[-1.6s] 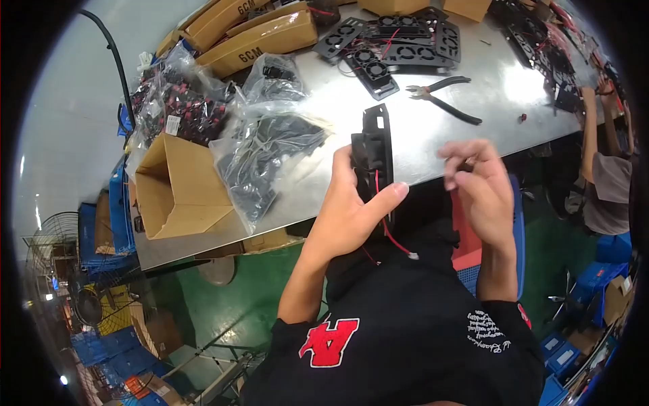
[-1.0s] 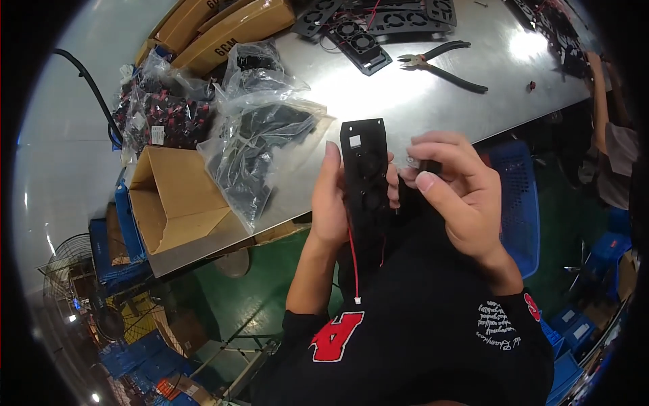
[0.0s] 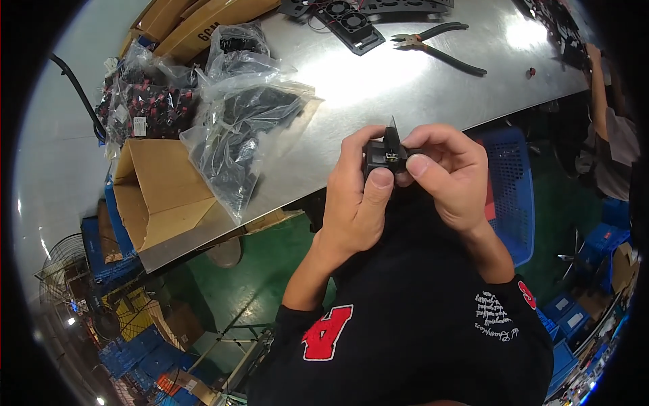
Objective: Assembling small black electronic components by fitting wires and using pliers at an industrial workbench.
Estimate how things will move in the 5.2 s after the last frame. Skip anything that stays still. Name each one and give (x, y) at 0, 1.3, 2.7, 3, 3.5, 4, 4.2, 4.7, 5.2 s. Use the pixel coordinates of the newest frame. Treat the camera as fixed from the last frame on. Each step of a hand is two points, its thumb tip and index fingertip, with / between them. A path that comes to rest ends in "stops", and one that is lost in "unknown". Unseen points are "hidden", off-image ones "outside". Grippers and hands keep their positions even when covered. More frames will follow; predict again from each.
black fan panel with red wires: (385, 155) (380, 176) (364, 128) (357, 146) (365, 146) (365, 139) (361, 140) stops
small black switch with metal pins: (399, 156) (398, 154) (376, 130) (379, 129) (386, 128) (392, 127) stops
small black plastic clip: hidden hidden hidden hidden hidden (218, 78) (387, 74) (405, 128) (393, 131)
left hand: (390, 168)/(383, 131) (337, 169)/(381, 133) (381, 143)/(350, 130) (389, 143)/(357, 124) (406, 143)/(374, 113) (394, 146)/(367, 119) (394, 144)/(364, 120) (392, 146)/(366, 119) (388, 146)/(366, 113)
right hand: (413, 161)/(406, 139) (397, 166)/(392, 140) (403, 145)/(402, 129) (355, 74)/(342, 61) (254, 105)/(252, 103) (227, 87)/(211, 81) (393, 74)/(381, 64) (417, 134)/(409, 117) (408, 130)/(398, 118)

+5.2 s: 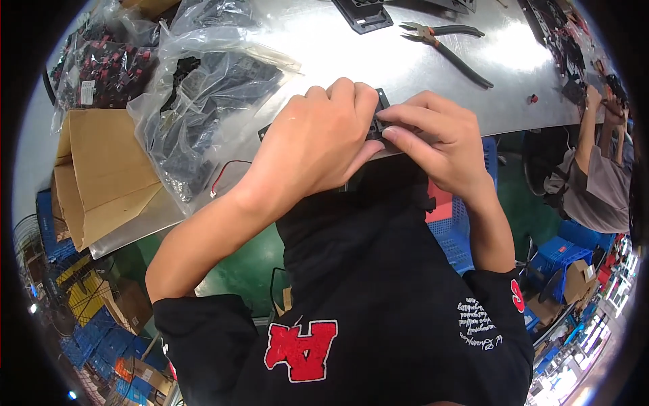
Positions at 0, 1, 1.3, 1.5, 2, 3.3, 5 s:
black-handled cutting pliers: (442, 41) (442, 41) (442, 41) (434, 34) (469, 87) (415, 104) (413, 125)
left hand: (368, 140)/(350, 99) (371, 136)/(349, 100) (369, 142)/(349, 103) (366, 136)/(344, 101) (376, 133)/(345, 102) (380, 141)/(359, 107) (386, 135)/(355, 103)
right hand: (397, 128)/(389, 112) (412, 154)/(389, 122) (453, 47)/(484, 60) (430, 9)/(465, 29) (496, 37)/(471, 17) (524, 89)/(420, 66) (551, 86)/(474, 18)

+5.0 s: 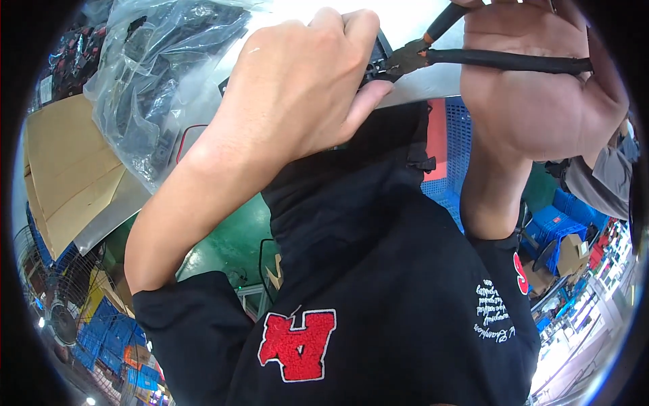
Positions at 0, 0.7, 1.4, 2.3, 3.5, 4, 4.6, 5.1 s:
black-handled cutting pliers: (446, 46) (448, 45) (440, 44) outside (380, 41) (438, 24) (467, 18) (436, 17)

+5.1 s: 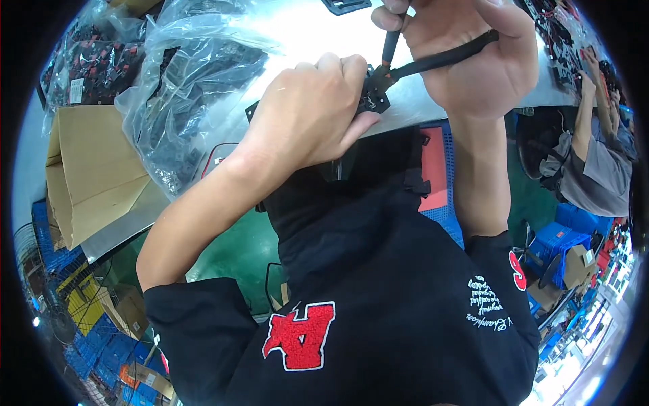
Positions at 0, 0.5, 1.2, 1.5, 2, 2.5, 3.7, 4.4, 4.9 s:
black-handled cutting pliers: (404, 59) (421, 92) (436, 104) (435, 104) (431, 91) (414, 70) (394, 61) stops
left hand: (372, 111)/(340, 80) (373, 114)/(344, 73) (372, 110)/(340, 73) (373, 110)/(341, 74) (372, 110)/(343, 74) (367, 111)/(337, 79) (364, 86)/(357, 79) (193, 92)/(180, 86) (161, 60)/(159, 55)

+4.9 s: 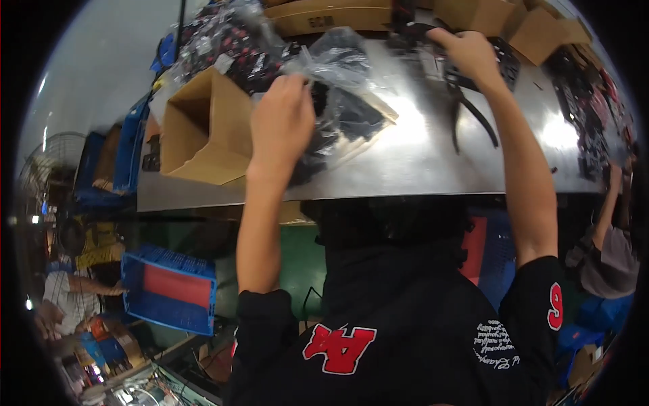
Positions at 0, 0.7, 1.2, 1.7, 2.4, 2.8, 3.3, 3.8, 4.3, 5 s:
black fan panel with red wires: (418, 33) (378, 160) (327, 207) (340, 170) (328, 137) (345, 143) (418, 159) (378, 174) (384, 179) (382, 194)
small black switch with metal pins: hidden hidden hidden hidden (368, 38) (385, 63) (413, 108) (443, 173) (404, 176) (396, 173)
left hand: (313, 90)/(310, 85) (371, 111)/(360, 97) (346, 182)/(331, 165) (339, 119)/(360, 124) (351, 158)/(304, 118) (325, 105)/(353, 124) (423, 187)/(397, 122) (381, 197)/(387, 142) (394, 205)/(400, 157) (388, 193)/(396, 176)
right hand: (431, 34)/(455, 52) (444, 122)/(420, 96) (368, 57)/(359, 54) (376, 42)/(371, 30) (366, 37)/(365, 29) (448, 94)/(438, 90) (427, 164)/(429, 164) (449, 175)/(432, 156) (417, 188)/(413, 163) (402, 182)/(398, 162)

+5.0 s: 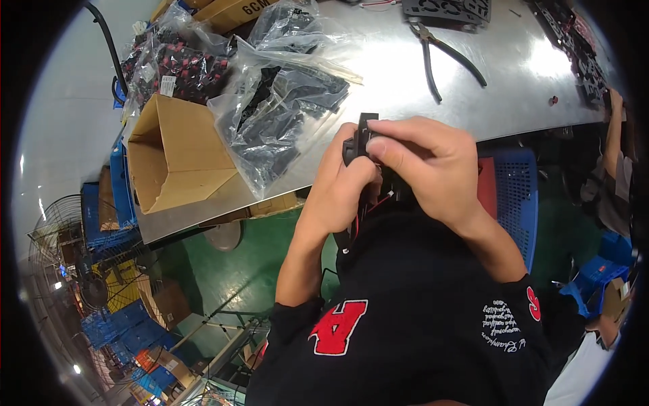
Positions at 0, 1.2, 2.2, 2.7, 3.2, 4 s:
black fan panel with red wires: (363, 167) (389, 140) (369, 153) (372, 146) (375, 144) (370, 138)
small black switch with metal pins: (371, 142) (395, 136) (401, 135) (404, 134) (408, 132) (400, 137)
small black plastic clip: hidden hidden hidden hidden (269, 75) (406, 134)
left hand: (370, 165)/(377, 141) (406, 146)/(368, 129) (407, 148)/(381, 122) stops
right hand: (380, 151)/(372, 129) (406, 147)/(406, 133) (269, 96)/(269, 98) (250, 92)/(258, 87) (286, 79)/(272, 69) (418, 133)/(409, 124)

